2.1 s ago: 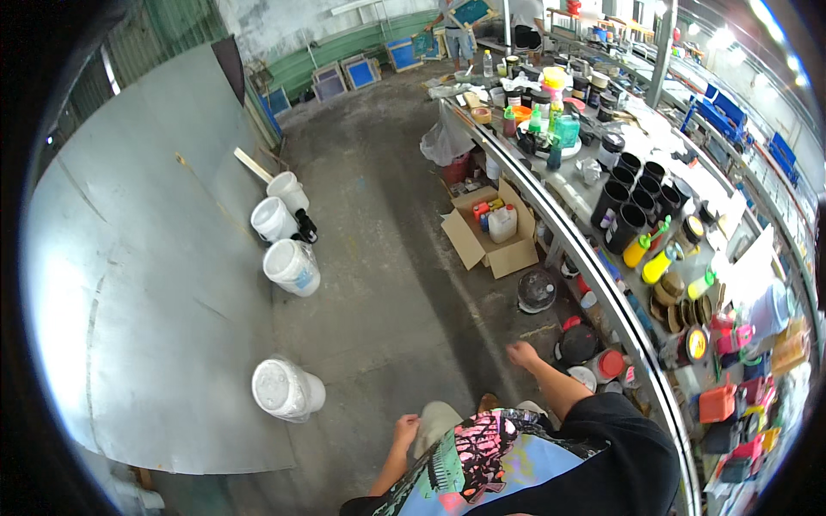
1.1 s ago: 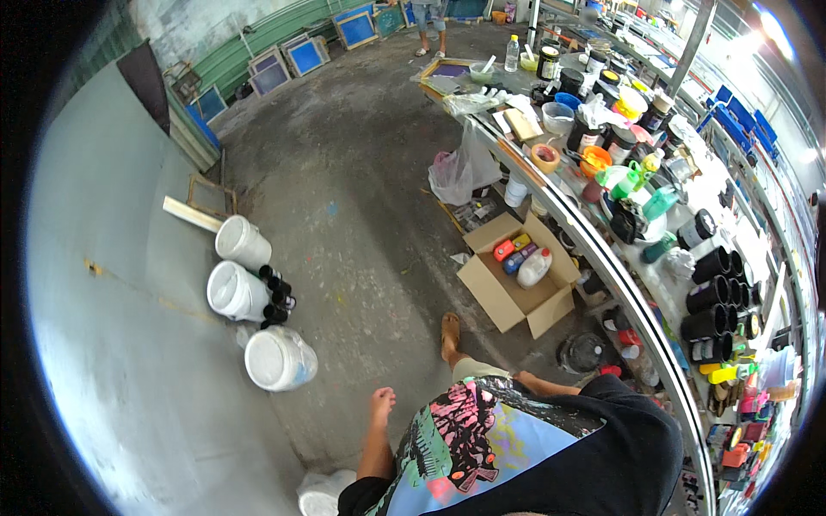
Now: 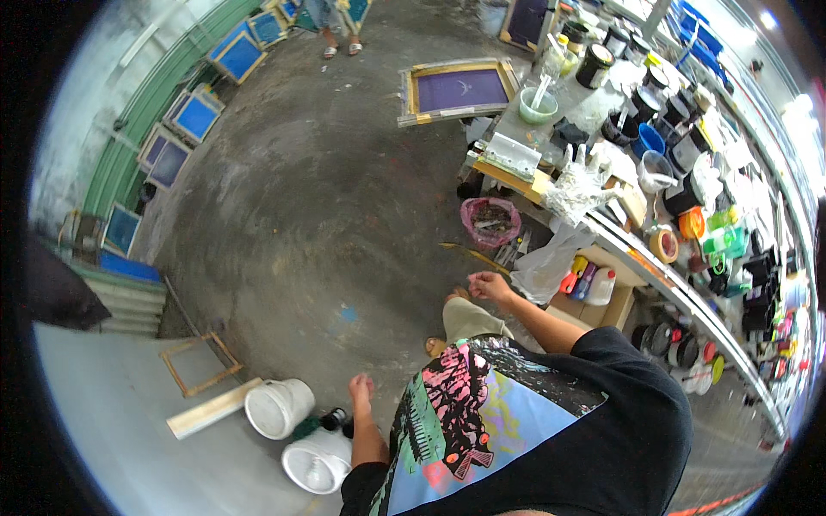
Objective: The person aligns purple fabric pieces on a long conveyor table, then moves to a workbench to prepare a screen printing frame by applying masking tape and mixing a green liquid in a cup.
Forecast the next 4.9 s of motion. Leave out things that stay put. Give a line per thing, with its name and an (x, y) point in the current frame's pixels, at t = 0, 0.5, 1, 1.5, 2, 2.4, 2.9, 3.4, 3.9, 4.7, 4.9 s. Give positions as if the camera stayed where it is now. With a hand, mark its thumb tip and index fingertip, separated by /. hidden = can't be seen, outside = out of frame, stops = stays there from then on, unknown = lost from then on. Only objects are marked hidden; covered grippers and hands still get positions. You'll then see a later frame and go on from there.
purple screen printing frame with white handle: (460, 90) (460, 90) (460, 90) (460, 90) (474, 119) (460, 90) outside outside stops
left hand: (364, 374)/(366, 374) (351, 279)/(352, 285) (332, 229)/(335, 234) (300, 157)/(302, 161) (328, 112)/(328, 115) (362, 53)/(362, 59) outside outside outside stops
right hand: (471, 279)/(469, 280) (420, 216)/(422, 216) (424, 98)/(431, 93) (443, 85)/(444, 90) (449, 142)/(451, 161) (429, 111)/(432, 123) (402, 10)/(412, 16) outside outside outside outside

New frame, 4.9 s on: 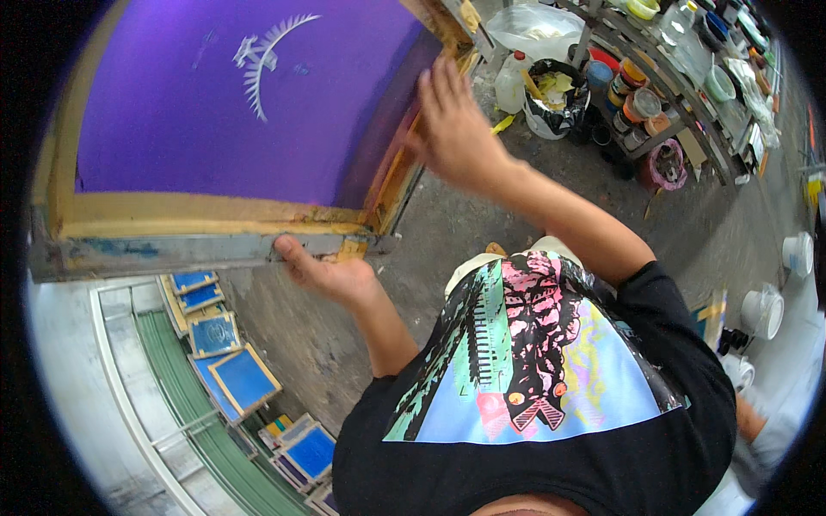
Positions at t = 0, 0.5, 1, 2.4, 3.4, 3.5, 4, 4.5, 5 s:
purple screen printing frame with white handle: (252, 99) (275, 93) (316, 104) (398, 125) (291, 141) (262, 185) (300, 197) (322, 194) (321, 198)
left hand: (279, 241)/(270, 220) (265, 253)/(262, 233) (318, 234)/(277, 226) (284, 225)/(306, 207) (328, 202)/(339, 203) (340, 209)/(354, 207) (343, 219)/(366, 198) (334, 229)/(362, 204) (337, 226)/(368, 204)
right hand: (408, 124)/(408, 78) (473, 84)/(493, 25) (479, 102)/(507, 74) (539, 126)/(545, 127) (449, 271)/(438, 174) (425, 376)/(358, 270) (362, 373)/(289, 333) (310, 304)/(252, 261) (359, 353)/(285, 332)

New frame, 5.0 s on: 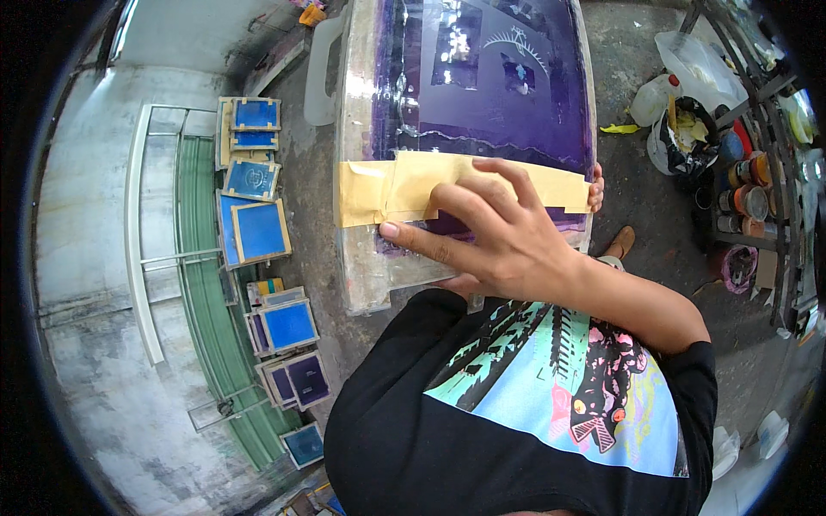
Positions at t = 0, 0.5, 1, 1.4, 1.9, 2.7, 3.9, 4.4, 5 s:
purple screen printing frame with white handle: (475, 101) (447, 110) (384, 135) (375, 155) (379, 147) (672, 125) (727, 211) (731, 211) (738, 214)
left hand: (480, 139)/(526, 138) (493, 139)/(539, 140) (517, 132)/(562, 136) (525, 136)/(562, 127) (526, 131)/(553, 125) (593, 119)/(582, 133) (690, 187)/(671, 181) (707, 202)/(696, 181) (718, 359)/(720, 351)
right hand: (446, 287)/(390, 233) (466, 285)/(430, 254) (515, 260)/(488, 236) (535, 254)/(517, 227) (568, 235)/(577, 197) (735, 229)/(718, 218) (715, 312)/(723, 309) (671, 382)/(670, 380) (679, 419)/(678, 415)

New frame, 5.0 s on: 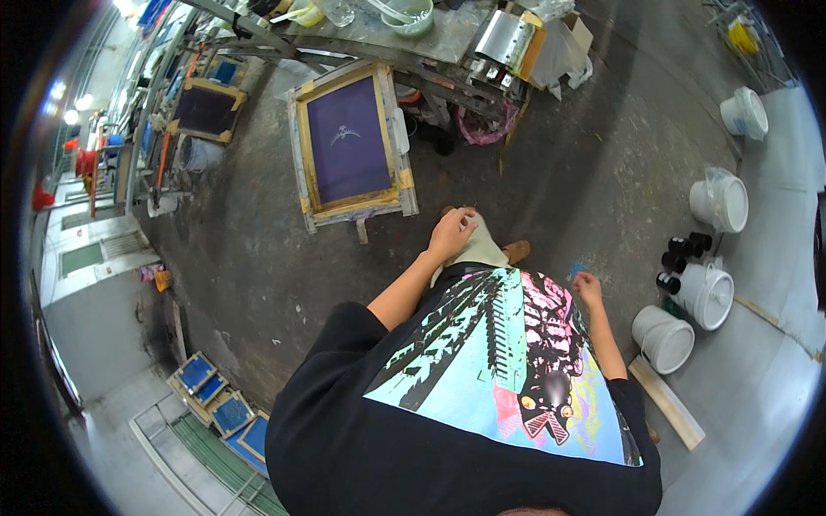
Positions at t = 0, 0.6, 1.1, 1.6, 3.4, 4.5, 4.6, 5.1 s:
roll of tan masking tape: hidden outside outside outside (347, 257) (287, 213) stops
left hand: (476, 226)/(471, 218) (465, 204)/(461, 201) (433, 218)/(433, 219) (522, 244)/(520, 246) (383, 258)/(362, 254) (306, 207)/(301, 207) (308, 204)/(302, 204) (307, 202)/(304, 200)
right hand: (577, 276)/(577, 272) (601, 168)/(599, 164) outside outside (366, 245)/(367, 239) (408, 187)/(417, 189) stops

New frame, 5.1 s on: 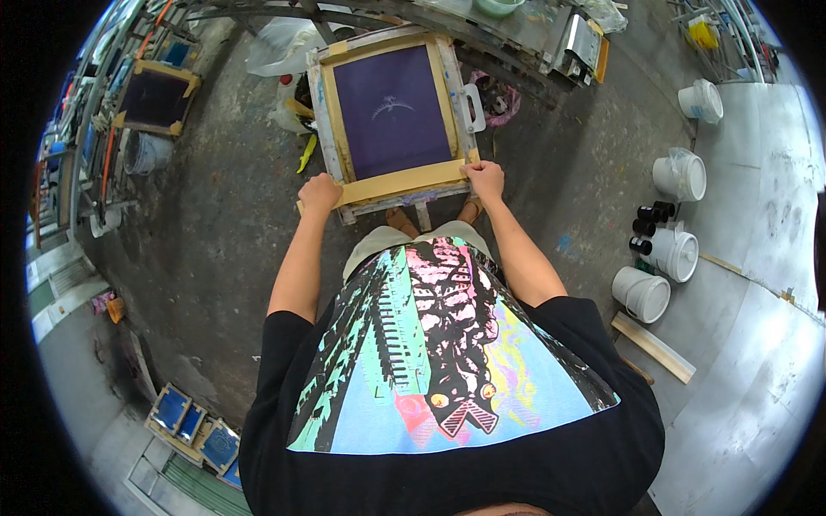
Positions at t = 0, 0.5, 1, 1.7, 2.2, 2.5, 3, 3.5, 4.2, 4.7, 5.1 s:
roll of tan masking tape: (312, 201) (311, 202) (310, 199) (312, 200) (298, 165) (230, 100) hidden (190, 194) (189, 255) (173, 291) (212, 242)
strip of tan masking tape: (401, 182) (402, 181) (403, 181) (404, 181) (373, 151) (301, 130) (208, 102) (328, 209) (320, 239) stops
left hand: (333, 188)/(326, 186) (340, 188)/(327, 186) (341, 189)/(326, 186) (340, 187)/(325, 186) (321, 145)/(302, 154) (256, 71)/(256, 93) (159, 90)/(172, 87) (291, 175)/(286, 144) (288, 186)/(294, 161) (267, 190)/(278, 166) (275, 191)/(291, 164)
right hand: (463, 168)/(469, 170) (464, 168)/(469, 170) (465, 167)/(471, 169) (464, 168)/(470, 170) (422, 150)/(424, 150) (353, 215)/(354, 203) (408, 187)/(398, 166) (334, 84)/(341, 65) (263, 137)/(320, 113) (246, 141)/(307, 120) (275, 137)/(307, 117)

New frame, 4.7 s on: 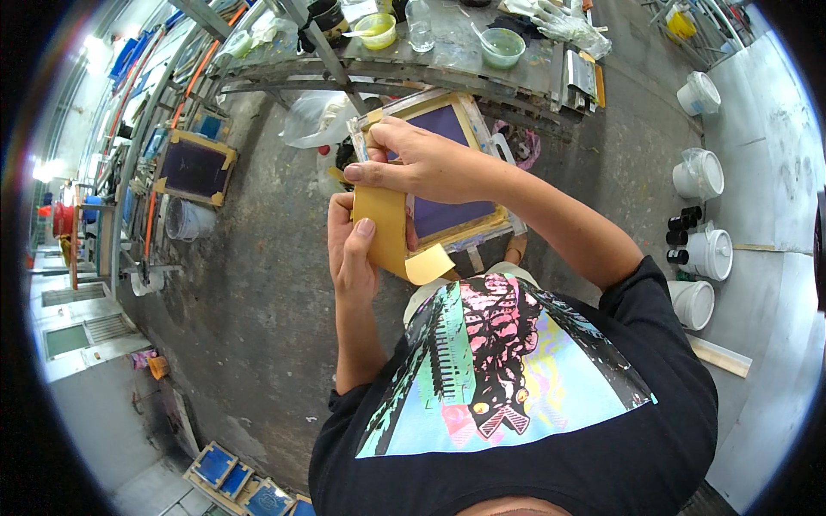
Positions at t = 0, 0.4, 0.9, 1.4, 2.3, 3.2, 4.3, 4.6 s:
roll of tan masking tape: (379, 213) (379, 216) (434, 187) (601, 185) (698, 182) outside outside outside
strip of tan masking tape: (403, 261) (398, 262) (435, 236) (613, 173) (699, 219) (724, 224) (693, 154) (681, 168)
left hand: (366, 217)/(368, 202) (367, 222)/(372, 204) (400, 173)/(434, 173) (586, 206)/(576, 200) (688, 184)/(682, 179) outside/(557, 1) (693, 188)/(689, 168) (635, 198)/(631, 187)
right hand: (349, 177)/(389, 166) (361, 181)/(383, 166) (497, 213)/(471, 201) (636, 192)/(645, 165) (709, 235)/(704, 226) (740, 246)/(738, 249) (718, 166)/(718, 152) (722, 162)/(725, 144)

